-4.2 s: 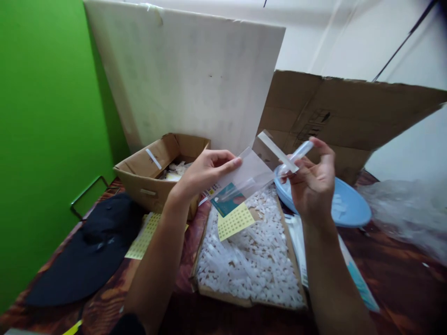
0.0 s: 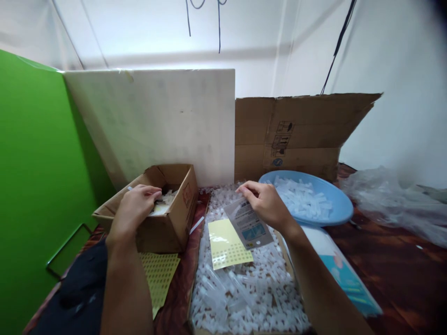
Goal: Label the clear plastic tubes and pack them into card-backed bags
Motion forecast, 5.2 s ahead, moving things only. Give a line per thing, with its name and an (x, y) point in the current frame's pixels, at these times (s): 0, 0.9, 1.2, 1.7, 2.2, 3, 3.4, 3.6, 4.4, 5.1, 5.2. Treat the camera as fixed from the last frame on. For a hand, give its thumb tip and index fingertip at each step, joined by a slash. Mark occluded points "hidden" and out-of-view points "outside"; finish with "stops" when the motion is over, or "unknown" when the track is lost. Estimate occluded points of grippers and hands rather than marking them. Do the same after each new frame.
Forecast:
clear card-backed bag: (247, 221) (231, 190) (240, 195) (236, 175) (233, 146) (233, 149) (237, 152) (238, 152) (237, 162) (235, 178) (236, 180)
left hand: (160, 192)/(162, 195) (225, 178)/(229, 179) (231, 181)/(230, 173) (223, 183)/(223, 182) (229, 187)/(228, 181) (221, 181)/(216, 183) (224, 182)/(221, 189) (224, 182)/(221, 188) (218, 178)/(216, 180) (219, 176)/(221, 173) (217, 176)/(220, 175)
right hand: (241, 189)/(236, 197) (251, 173)/(250, 169) (254, 175)/(253, 177) (260, 178)/(258, 179) (264, 178)/(264, 178) (260, 182)/(262, 185) (267, 176)/(268, 183) (268, 176)/(269, 183) (258, 185)/(261, 172) (255, 179)/(252, 175) (253, 180)/(252, 172)

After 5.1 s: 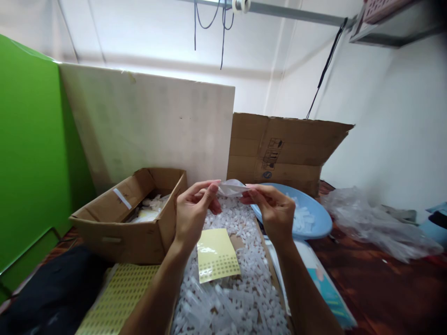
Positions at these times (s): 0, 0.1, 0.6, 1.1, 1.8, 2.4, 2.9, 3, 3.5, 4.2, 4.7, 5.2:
clear card-backed bag: (233, 189) (233, 191) (225, 183) (233, 192) (228, 179) (230, 176) (236, 175) (238, 176) (239, 178) (241, 177) (240, 179) (235, 178)
left hand: (217, 186)/(219, 183) (216, 186)/(217, 186) (206, 183)/(207, 184) (213, 189)/(214, 190) (215, 193)/(213, 192) (222, 194)/(217, 198) (227, 197)/(221, 208) (227, 197)/(221, 208) (230, 197)/(225, 208) (233, 197)/(226, 207) (226, 194)/(216, 200) (236, 199)/(221, 189)
right hand: (250, 192)/(248, 187) (249, 192)/(248, 185) (257, 190)/(257, 188) (250, 196)/(248, 190) (249, 197)/(252, 193) (257, 196)/(259, 197) (263, 193)/(266, 199) (264, 192)/(267, 199) (265, 190)/(267, 202) (266, 178)/(263, 189) (247, 195)/(246, 185) (239, 201)/(242, 189)

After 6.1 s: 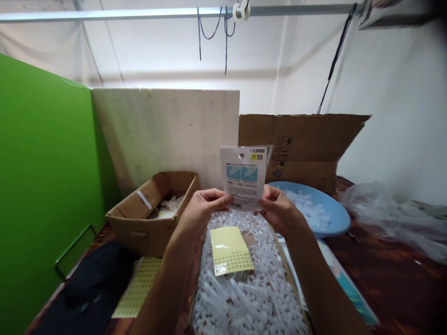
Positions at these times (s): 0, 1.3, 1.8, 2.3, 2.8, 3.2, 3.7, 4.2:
small yellow sticker sheet: (230, 250) (230, 250) (230, 250) (230, 250) (230, 250) (234, 249) (234, 206) (239, 207)
clear plastic tube: hidden hidden hidden (259, 225) (259, 196) (274, 186) (264, 194) (260, 201)
left hand: (234, 198)/(231, 200) (245, 197)/(246, 200) (275, 261)/(283, 259) (263, 238)/(263, 237) (253, 198)/(252, 203) (240, 270)/(239, 242) (235, 209)/(232, 203) (244, 207)/(238, 200)
right hand: (262, 199)/(268, 202) (427, 173)/(377, 176) (314, 292)/(271, 289) unknown

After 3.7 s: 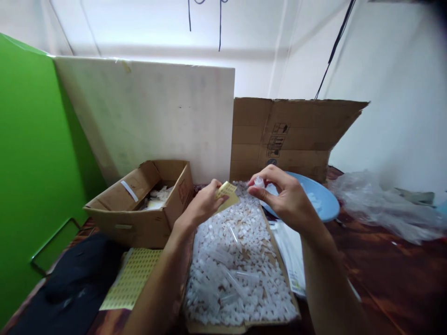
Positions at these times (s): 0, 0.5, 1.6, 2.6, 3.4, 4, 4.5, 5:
small yellow sticker sheet: (226, 196) (231, 199) (232, 200) (232, 205) (229, 211) (233, 223) (246, 219) (246, 219)
clear plastic tube: (258, 183) (254, 191) (257, 193) (255, 196) (254, 198) (260, 192) (267, 185) (252, 188)
left hand: (227, 199)/(224, 193) (237, 197)/(230, 190) (236, 197)/(234, 195) (232, 202)/(234, 201) (228, 203)/(231, 202) (228, 199)/(229, 201) (232, 198)/(232, 201) (246, 199)/(247, 200)
right hand: (249, 186)/(250, 186) (235, 194)/(232, 189) (243, 194)/(237, 197) (248, 198)/(238, 201) (242, 200)/(236, 204) (241, 192)/(236, 193) (266, 167)/(254, 175) (256, 165)/(248, 181)

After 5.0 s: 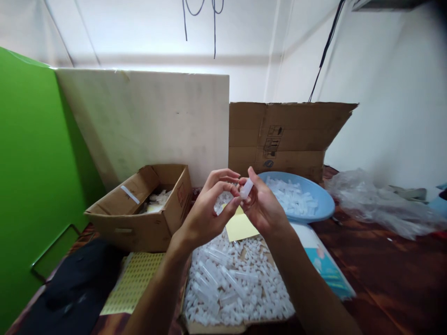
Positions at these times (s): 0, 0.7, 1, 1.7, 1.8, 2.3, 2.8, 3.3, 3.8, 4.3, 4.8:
clear plastic tube: (246, 189) (244, 189) (241, 191) (300, 162) (354, 158) (318, 155) (273, 170) (260, 173) (219, 186) (192, 180) (201, 180)
clear card-backed bag: (319, 259) (319, 259) (319, 259) (319, 259) (319, 259) (291, 236) (247, 192) (207, 198) (200, 200) (193, 188) (192, 190)
left hand: (240, 199)/(240, 200) (239, 196)/(241, 193) (242, 201)/(247, 191) (261, 208)/(254, 206) (281, 223)/(269, 236) (274, 221)/(269, 229) (228, 195)/(225, 193) (217, 190)/(217, 188) (210, 182)/(212, 185) (188, 171)/(189, 173) (200, 178)/(199, 177)
right hand: (250, 166)/(242, 182) (245, 169)/(242, 182) (244, 171)/(241, 181) (315, 152)/(291, 160) (355, 150)/(342, 147) (316, 167)/(318, 153) (280, 170)/(279, 162) (268, 171)/(275, 164) (244, 186)/(233, 181) (214, 235)/(212, 230) (228, 187)/(228, 186)

